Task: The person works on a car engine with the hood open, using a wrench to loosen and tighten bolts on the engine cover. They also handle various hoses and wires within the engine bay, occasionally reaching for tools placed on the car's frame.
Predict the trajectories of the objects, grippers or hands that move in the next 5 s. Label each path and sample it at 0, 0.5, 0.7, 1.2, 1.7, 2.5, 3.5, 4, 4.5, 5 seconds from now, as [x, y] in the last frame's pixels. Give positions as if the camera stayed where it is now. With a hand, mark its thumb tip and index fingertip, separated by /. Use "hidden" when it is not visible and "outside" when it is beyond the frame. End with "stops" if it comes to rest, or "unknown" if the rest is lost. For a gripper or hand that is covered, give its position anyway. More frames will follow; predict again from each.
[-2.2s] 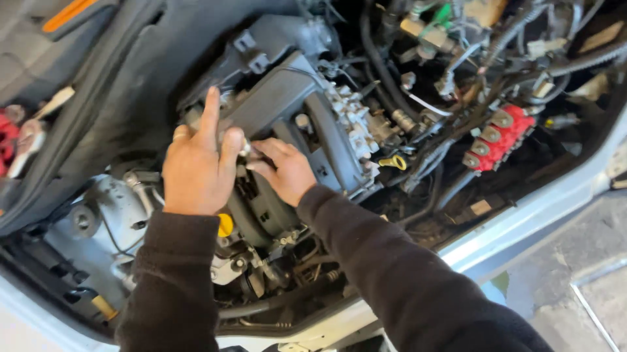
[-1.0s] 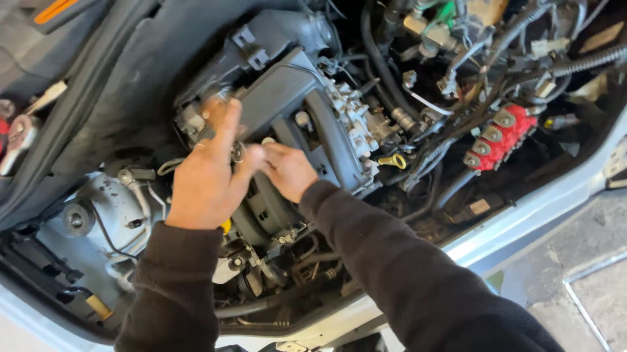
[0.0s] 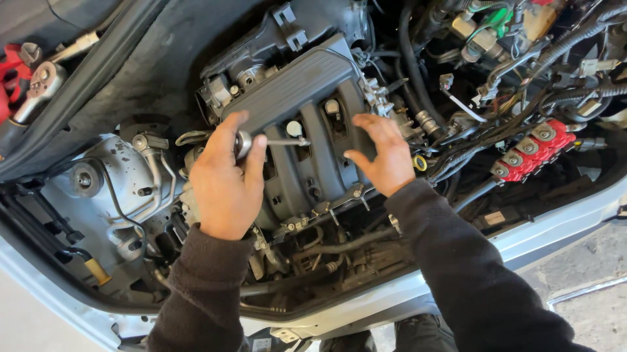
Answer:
ratchet wrench with extension bar and orange handle: [245, 144] [299, 107] [305, 107] [307, 107] [309, 107] [313, 110] [321, 107] [306, 95] [310, 106] [311, 116]
left hand: [263, 139]/[245, 115] [309, 107]/[297, 81] [314, 110]/[304, 85] [323, 124]/[341, 98] [322, 122]/[300, 124] [340, 81]/[326, 40] [356, 127]/[364, 69] [337, 92]/[325, 43] [322, 110]/[324, 49] [319, 148]/[304, 96]
right hand: [347, 155]/[355, 121] [350, 154]/[360, 120] [351, 153]/[361, 119] [318, 121]/[321, 109] [318, 119]/[321, 108] [313, 126]/[315, 109] [319, 124]/[323, 111] [306, 130]/[302, 110] [316, 124]/[316, 110] [317, 127]/[319, 111]

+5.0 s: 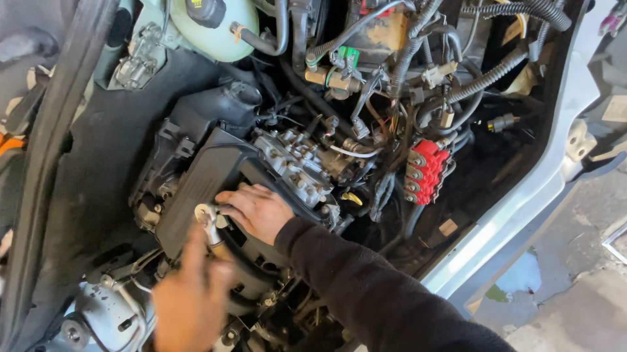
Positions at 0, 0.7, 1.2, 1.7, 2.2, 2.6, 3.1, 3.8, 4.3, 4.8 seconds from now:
ratchet wrench with extension bar and orange handle: [208, 218] [201, 219] [208, 200] [207, 213] [198, 210] [219, 146] [223, 159] [228, 174] [207, 181] [112, 293]
left hand: [219, 250]/[187, 209] [213, 225]/[173, 188] [217, 219]/[175, 166] [209, 220]/[164, 178] [206, 224]/[179, 183] [202, 206]/[181, 164] [225, 189]/[214, 173] [216, 195]/[198, 191] [213, 188]/[198, 182] [50, 284]/[83, 270]
right hand: [226, 218]/[221, 203] [225, 214]/[224, 201] [228, 216]/[224, 205] [225, 211]/[224, 201] [237, 207]/[226, 201] [247, 193]/[246, 187] [254, 185]/[238, 177] [264, 177]/[246, 161] [258, 185]/[245, 162] [170, 275]/[148, 224]

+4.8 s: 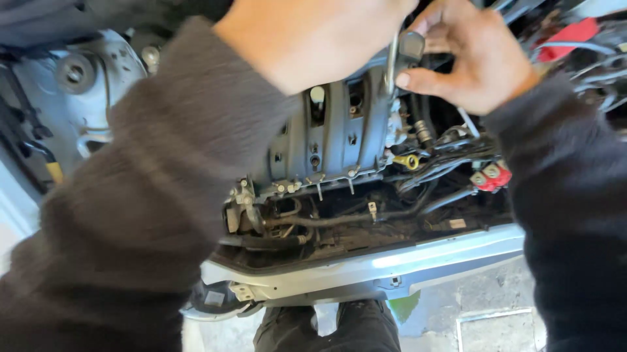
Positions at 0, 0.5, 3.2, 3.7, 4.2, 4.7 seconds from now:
ratchet wrench with extension bar and orange handle: [392, 54] hidden hidden hidden [217, 189] [281, 101]
black ignition coil: [409, 51] [473, 232] hidden hidden hidden hidden
right hand: [401, 83]/[416, 35] [533, 226]/[483, 153] unknown

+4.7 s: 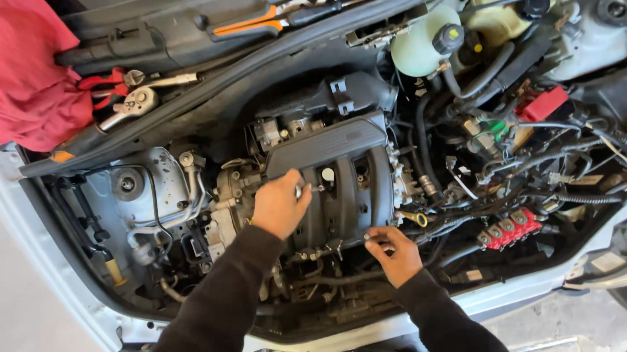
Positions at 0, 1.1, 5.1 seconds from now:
ratchet wrench with extension bar and orange handle: [300, 191] [327, 168] hidden
left hand: [309, 186]/[298, 187] [329, 169]/[323, 159] unknown
right hand: [370, 242]/[372, 231] [335, 182]/[334, 167] [265, 153]/[269, 143]

